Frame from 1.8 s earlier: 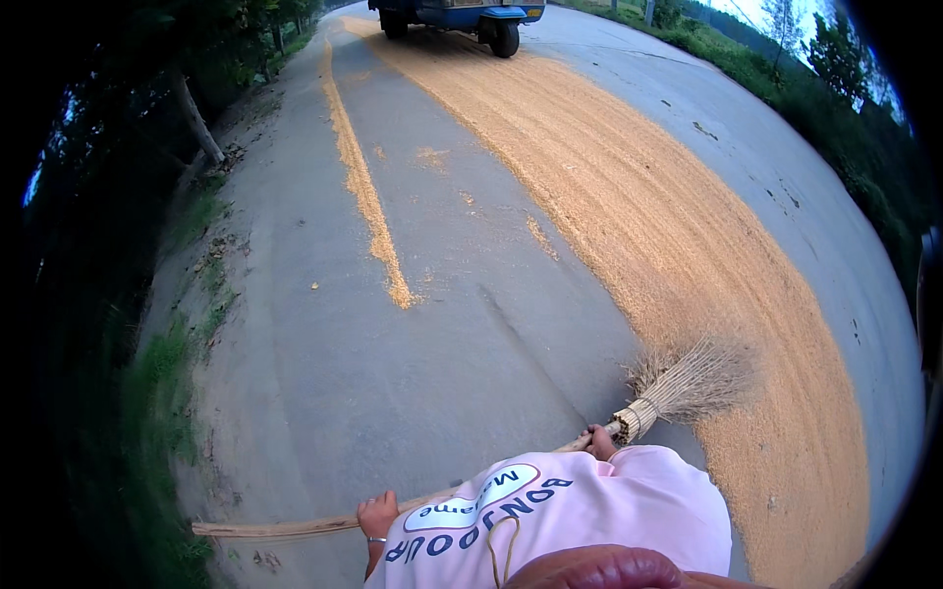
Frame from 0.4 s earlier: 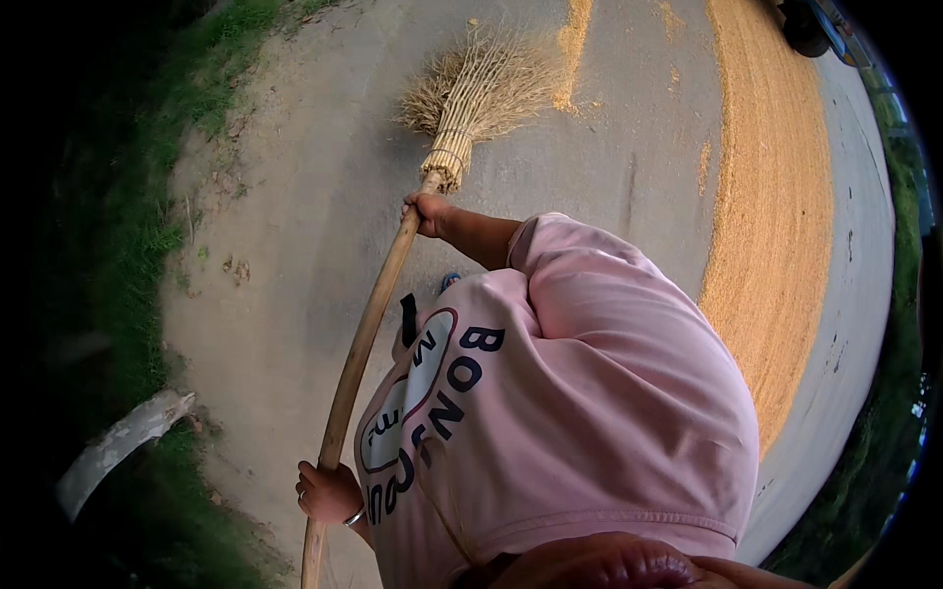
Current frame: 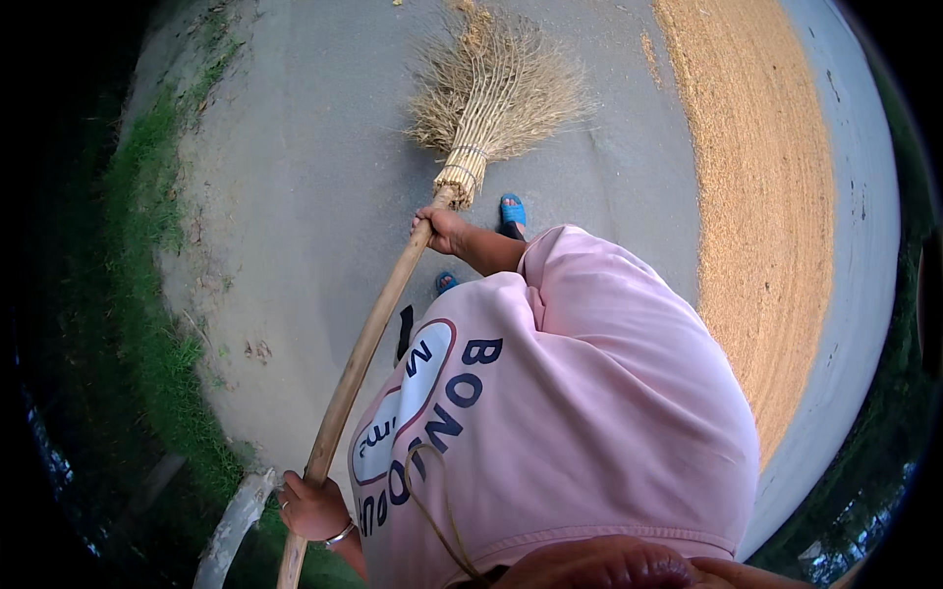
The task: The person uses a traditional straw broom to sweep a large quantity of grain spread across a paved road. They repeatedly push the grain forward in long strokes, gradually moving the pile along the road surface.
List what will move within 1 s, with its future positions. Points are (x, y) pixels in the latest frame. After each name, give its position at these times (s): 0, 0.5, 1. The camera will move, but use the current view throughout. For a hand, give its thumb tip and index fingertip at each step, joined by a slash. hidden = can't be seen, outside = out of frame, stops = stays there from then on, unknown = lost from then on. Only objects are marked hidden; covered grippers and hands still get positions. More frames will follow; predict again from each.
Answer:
straw broom with wooden handle: (413, 252) (700, 4) outside
left hand: (304, 478)/(300, 480) outside unknown
right hand: (418, 211)/(419, 213) (689, 13)/(689, 14) outside

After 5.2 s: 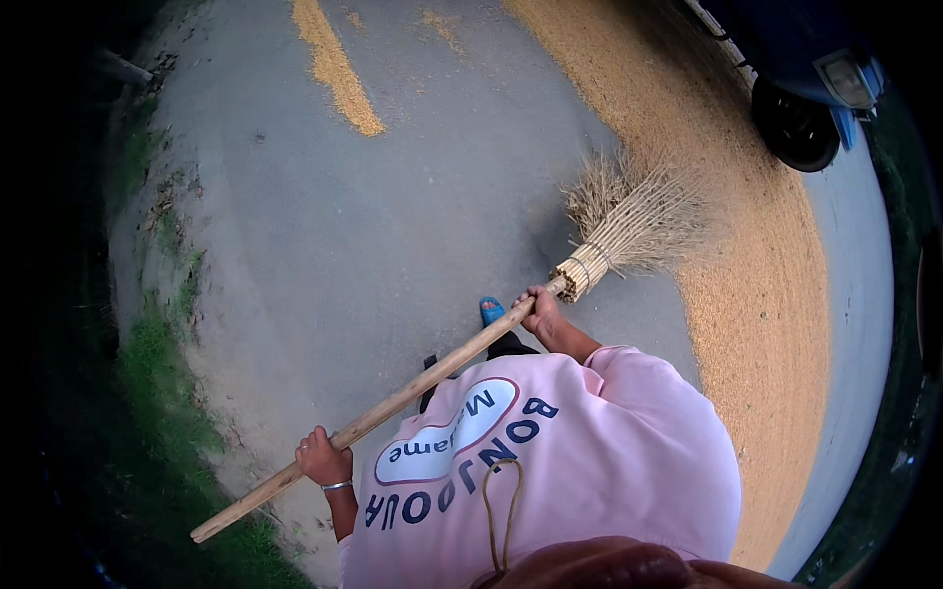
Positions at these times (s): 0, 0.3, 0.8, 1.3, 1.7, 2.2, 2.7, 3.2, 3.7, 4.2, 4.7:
straw broom with wooden handle: (504, 324) (261, 343) (166, 320) outside hidden hidden outside hidden hidden hidden hidden
left hand: (329, 449)/(322, 445) (194, 494)/(185, 492) (147, 483)/(142, 486) outside unknown
right hand: (522, 289)/(521, 293) (313, 293)/(312, 298) (191, 275)/(192, 277) (368, 1)/(369, 3) outside outside outside outside unknown

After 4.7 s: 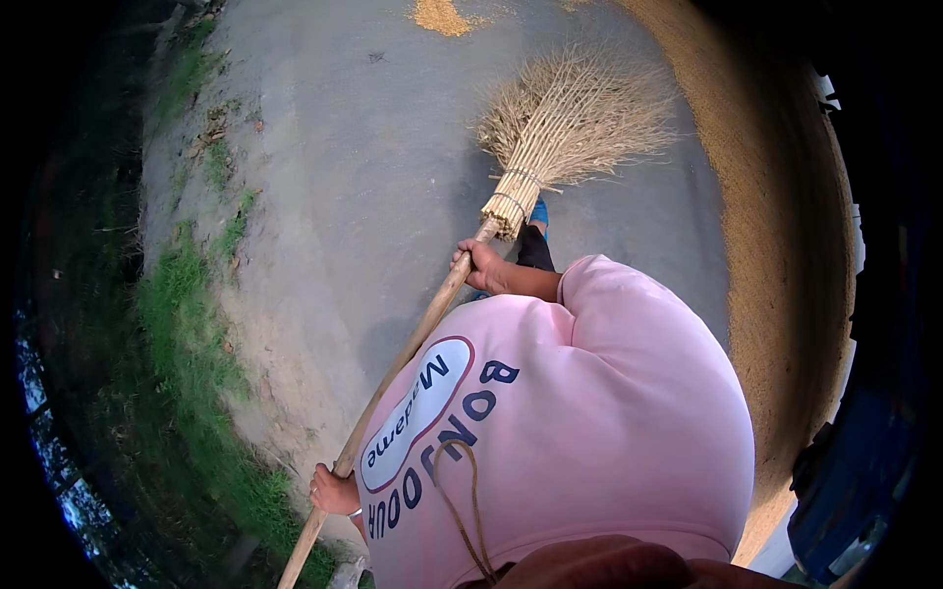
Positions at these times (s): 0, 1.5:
straw broom with wooden handle: (449, 287) (91, 498)
left hand: (332, 470)/(327, 474) (122, 560)/(120, 562)
right hand: (457, 248)/(458, 251) (90, 449)/(92, 452)

